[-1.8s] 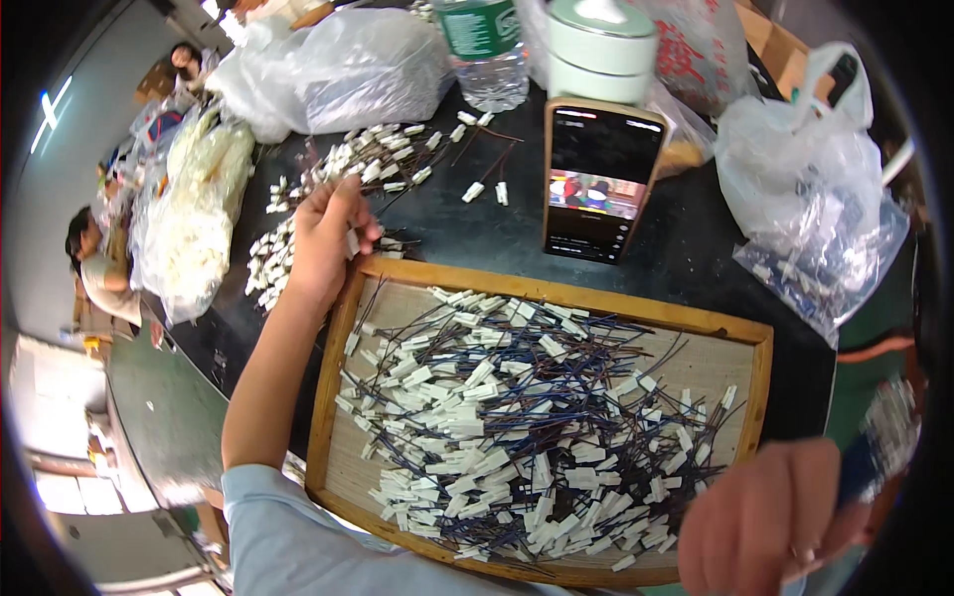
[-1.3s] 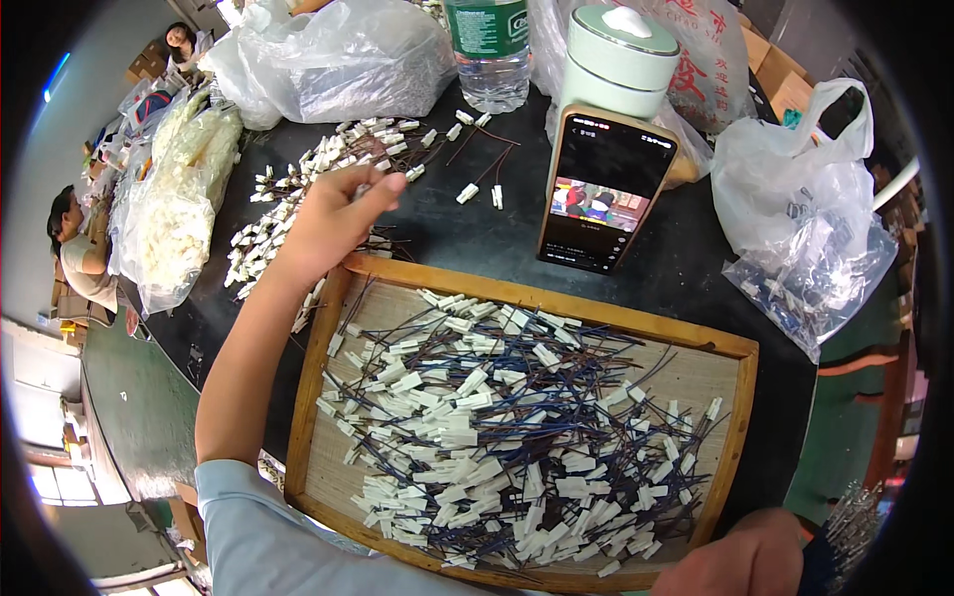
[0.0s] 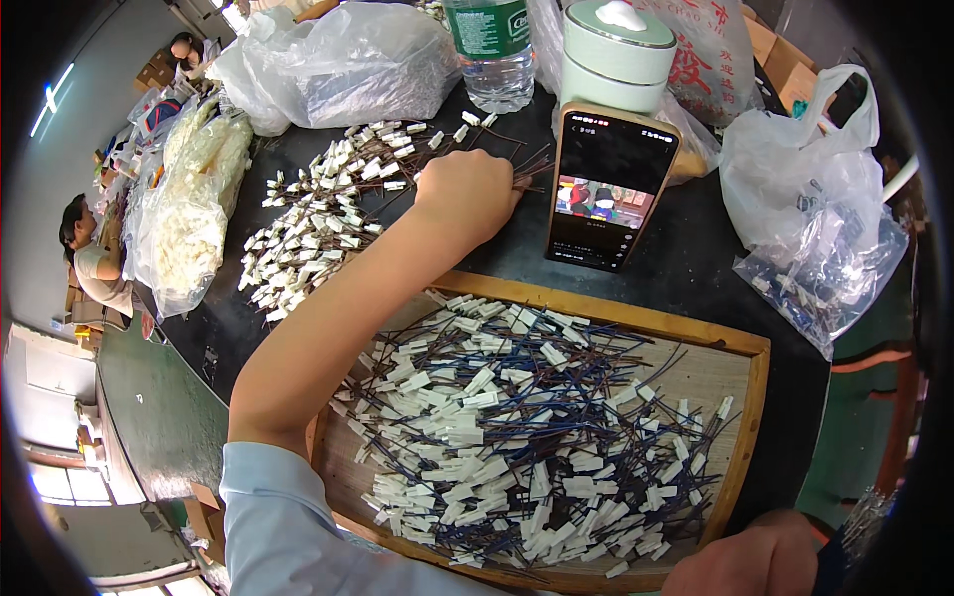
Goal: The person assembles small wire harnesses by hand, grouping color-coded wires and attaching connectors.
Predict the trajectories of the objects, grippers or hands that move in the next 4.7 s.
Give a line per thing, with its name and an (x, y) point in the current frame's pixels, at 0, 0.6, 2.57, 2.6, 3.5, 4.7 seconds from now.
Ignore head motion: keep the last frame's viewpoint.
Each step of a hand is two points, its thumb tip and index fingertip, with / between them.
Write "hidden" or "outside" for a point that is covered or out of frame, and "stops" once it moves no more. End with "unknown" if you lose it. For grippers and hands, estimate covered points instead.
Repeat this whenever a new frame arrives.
bundle of blue wires with metal terminals: (853, 536) hidden (645, 394) stops
bunch of brown wires with white connectors: (514, 176) (494, 187) (486, 140) (486, 140) (445, 164) (480, 206)
left hand: (517, 188)/(489, 188) (492, 214)/(486, 232) (462, 129)/(501, 117) (464, 128)/(498, 117) (457, 137)/(459, 149) (493, 226)/(490, 235)

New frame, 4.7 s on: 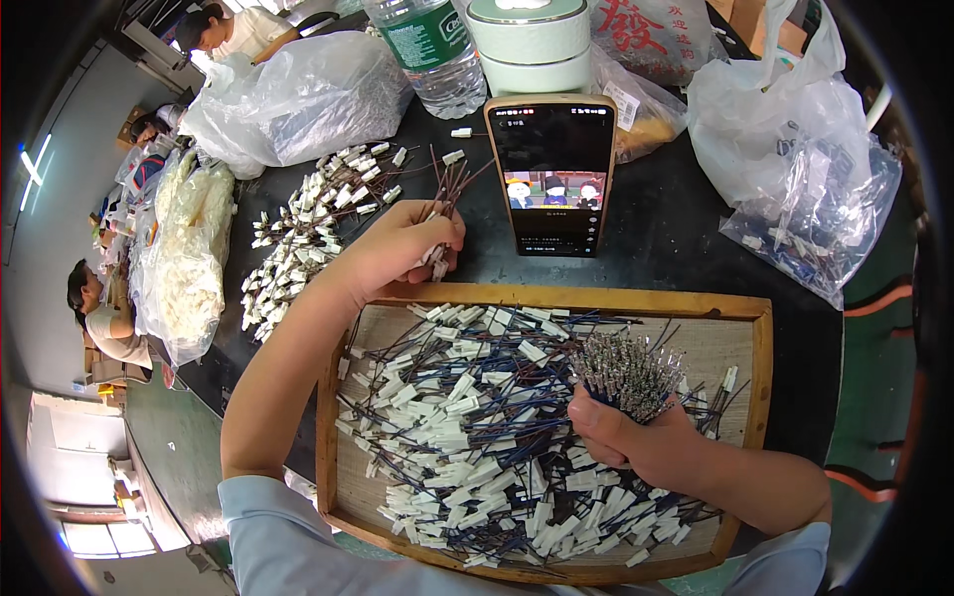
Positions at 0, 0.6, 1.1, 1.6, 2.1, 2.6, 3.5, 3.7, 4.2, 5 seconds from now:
bundle of blue wires with metal terminals: (626, 378) (625, 377) (624, 377) (628, 377) (626, 387) (610, 505) (622, 508) (638, 500) (623, 503) (596, 513)
bunch of brown wires with white connectors: (441, 216) (434, 219) (429, 225) (419, 220) (402, 242) (515, 393) (513, 405) (511, 405) (507, 399) (525, 431)
left hand: (457, 233)/(456, 242) (460, 214)/(448, 247) (451, 227)/(444, 251) (442, 201)/(443, 225) (403, 175)/(424, 208) (508, 315)/(555, 368) (493, 320)/(530, 366) (488, 320)/(525, 366) (497, 327)/(533, 368) (477, 334)/(567, 354)
right hand: (572, 411)/(561, 406) (572, 410)/(561, 402) (569, 413)/(559, 405) (570, 420)/(560, 412) (564, 423)/(556, 406) (580, 504)/(559, 477) (576, 500)/(564, 470) (580, 492)/(584, 457) (569, 495)/(579, 473) (574, 493)/(562, 475)

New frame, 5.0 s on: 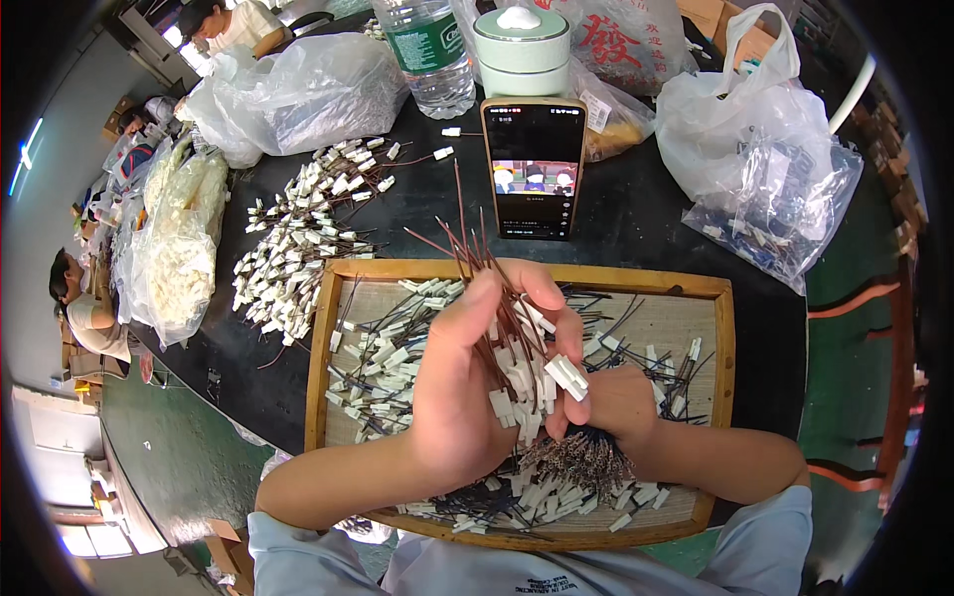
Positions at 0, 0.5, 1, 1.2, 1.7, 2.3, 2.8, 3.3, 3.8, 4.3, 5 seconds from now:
bundle of blue wires with metal terminals: (578, 462) (577, 456) (587, 439) (591, 434) (596, 444) (595, 446) (614, 342) (625, 359) (640, 373) (630, 351) (612, 342)
bunch of brown wires with white connectors: (514, 358) (516, 349) (519, 347) (523, 352) (517, 348) (477, 320) (439, 247) (466, 295) (525, 363) (551, 383) (545, 390)
left hand: (474, 272)/(546, 293) (464, 273)/(525, 298) (483, 286)/(538, 321) (496, 294)/(543, 332) (487, 270)/(538, 315) (452, 240)/(493, 259) (477, 239)/(507, 255) (505, 295)/(522, 261) (527, 360)/(562, 293) (495, 354)/(552, 294) (498, 362)/(525, 327)
right hand: (556, 445)/(545, 424) (549, 448)/(545, 417) (545, 441)/(549, 403) (543, 444)/(545, 392) (550, 451)/(540, 407) (549, 453)/(528, 399) (560, 360)/(550, 344) (557, 371)/(566, 347) (551, 387)/(559, 363) (551, 395)/(533, 362) (551, 387)/(540, 353)

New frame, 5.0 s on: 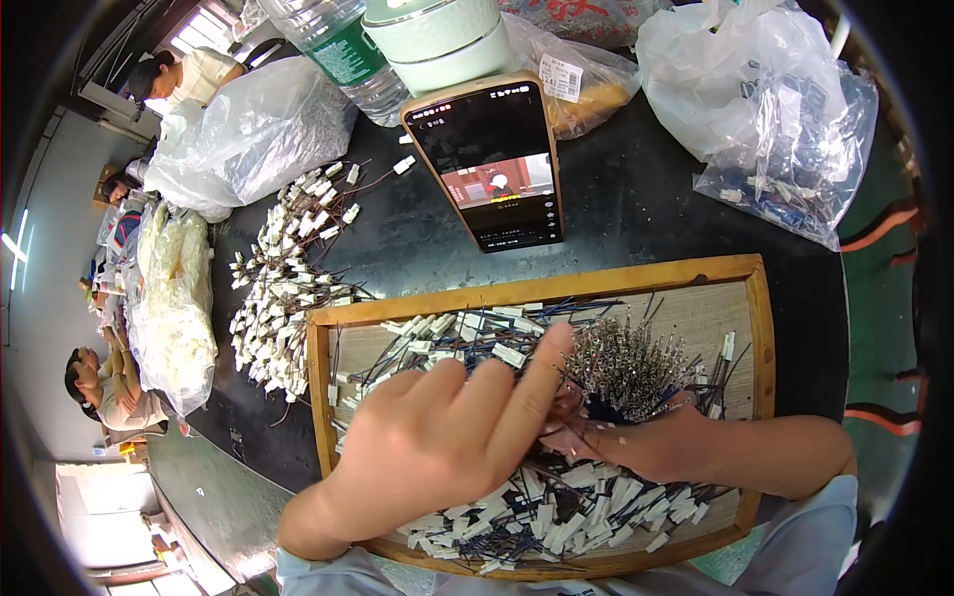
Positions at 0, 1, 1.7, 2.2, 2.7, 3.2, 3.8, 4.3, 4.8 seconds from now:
bundle of blue wires with metal terminals: (626, 372) (645, 354) (682, 362) (689, 360) (623, 372) (648, 377) (652, 393) (635, 396) (691, 343)
bunch of brown wires with white connectors: (552, 437) (502, 431) (415, 346) (414, 340) (387, 309) (412, 329) (460, 370) (489, 405) (350, 311)
left hand: (495, 410)/(519, 369) (485, 392)/(496, 372) (444, 362)/(442, 361) (443, 345)/(446, 372) (389, 281)/(427, 266) (418, 300)/(465, 290) (496, 377)/(514, 374) (521, 420)/(524, 396) (386, 303)/(432, 285)
right hand: (557, 436)/(542, 396) (564, 399)/(554, 370) (580, 397)/(575, 375) (595, 381)/(575, 356) (575, 406)/(563, 370) (568, 425)/(556, 385) (566, 418)/(565, 385) (565, 434)/(559, 386) (585, 381)/(585, 367)

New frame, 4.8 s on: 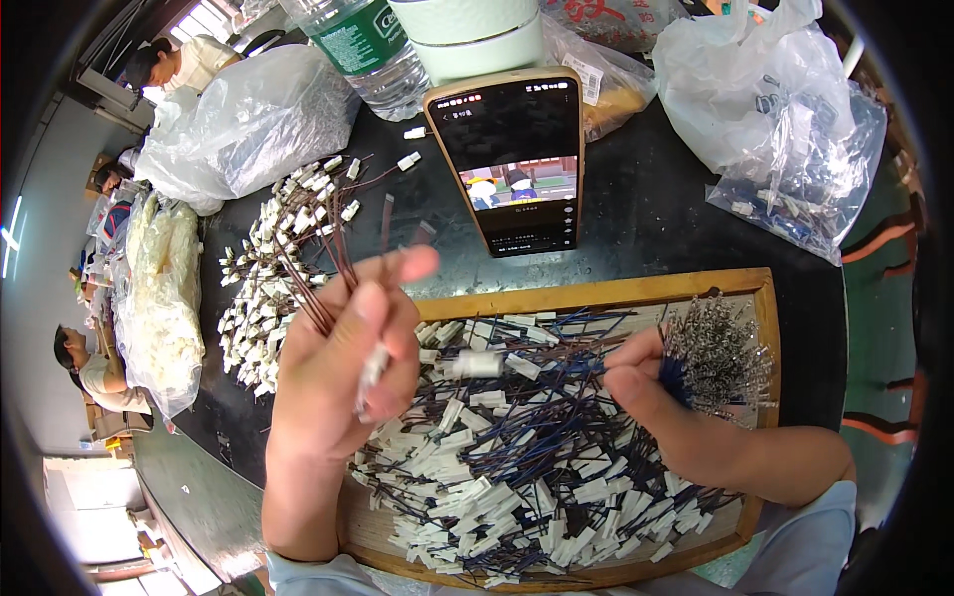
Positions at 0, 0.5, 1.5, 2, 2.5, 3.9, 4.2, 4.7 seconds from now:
bundle of blue wires with metal terminals: (710, 358) (658, 374) (668, 415) (664, 433) (660, 442) (658, 400) (658, 397) (657, 379)
bunch of brown wires with white connectors: (355, 320) (418, 337) (481, 392) (504, 424) (498, 435) (422, 369) (417, 349) (435, 351)
left hand: (396, 313)/(445, 293) (420, 304)/(458, 331) (521, 408)/(493, 404) (556, 448)/(528, 428) (541, 462)/(520, 431) (419, 305)/(450, 349) (413, 299)/(453, 325) (440, 317)/(474, 335)
right hand: (602, 396)/(601, 382) (585, 410)/(578, 386) (576, 450)/(586, 425) (565, 457)/(574, 432) (574, 456)/(578, 438) (580, 425)/(602, 408) (580, 422)/(600, 410) (580, 414)/(586, 397)

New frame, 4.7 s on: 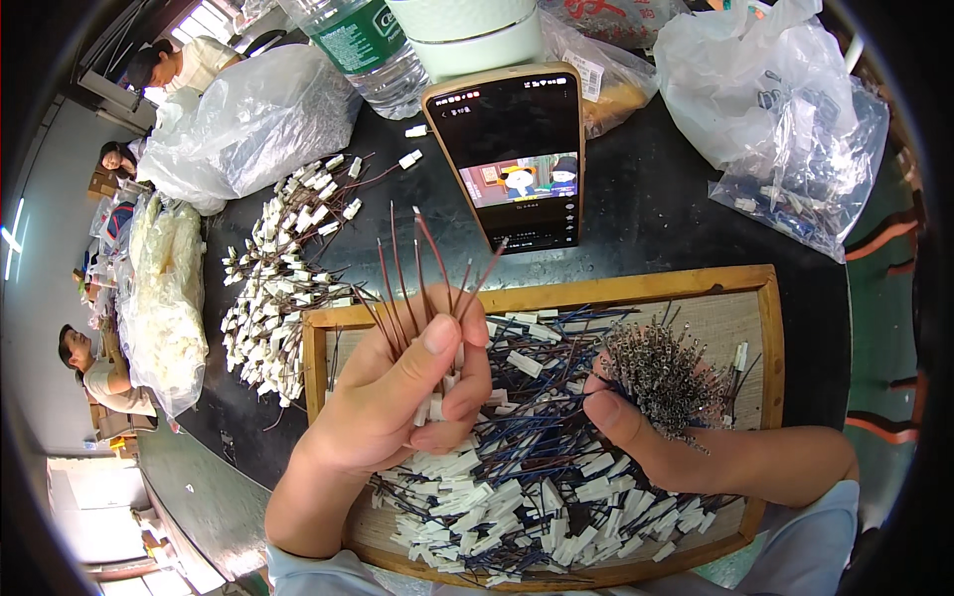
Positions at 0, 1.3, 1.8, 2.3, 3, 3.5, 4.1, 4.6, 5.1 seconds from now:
bundle of blue wires with metal terminals: (659, 378) (663, 420) (677, 413) (674, 424) (660, 403) (684, 382) (651, 392) (664, 382) (685, 412)
bunch of brown wires with white connectors: (435, 350) (484, 398) (494, 427) (505, 431) (467, 409) (441, 368) (378, 316) (446, 348) (489, 392)
left hand: (440, 316)/(474, 334) (528, 411)/(515, 406) (523, 435)/(513, 419) (526, 442)/(515, 431) (470, 413)/(467, 406) (465, 379)/(473, 380) (363, 271)/(415, 295) (460, 319)/(489, 344) (522, 398)/(524, 384)
right hand: (581, 413)/(588, 396) (579, 438)/(586, 415) (583, 458)/(591, 425) (580, 462)/(584, 426) (580, 425)/(586, 399) (590, 402)/(599, 380) (577, 435)/(575, 412) (585, 426)/(585, 392) (583, 441)/(589, 413)

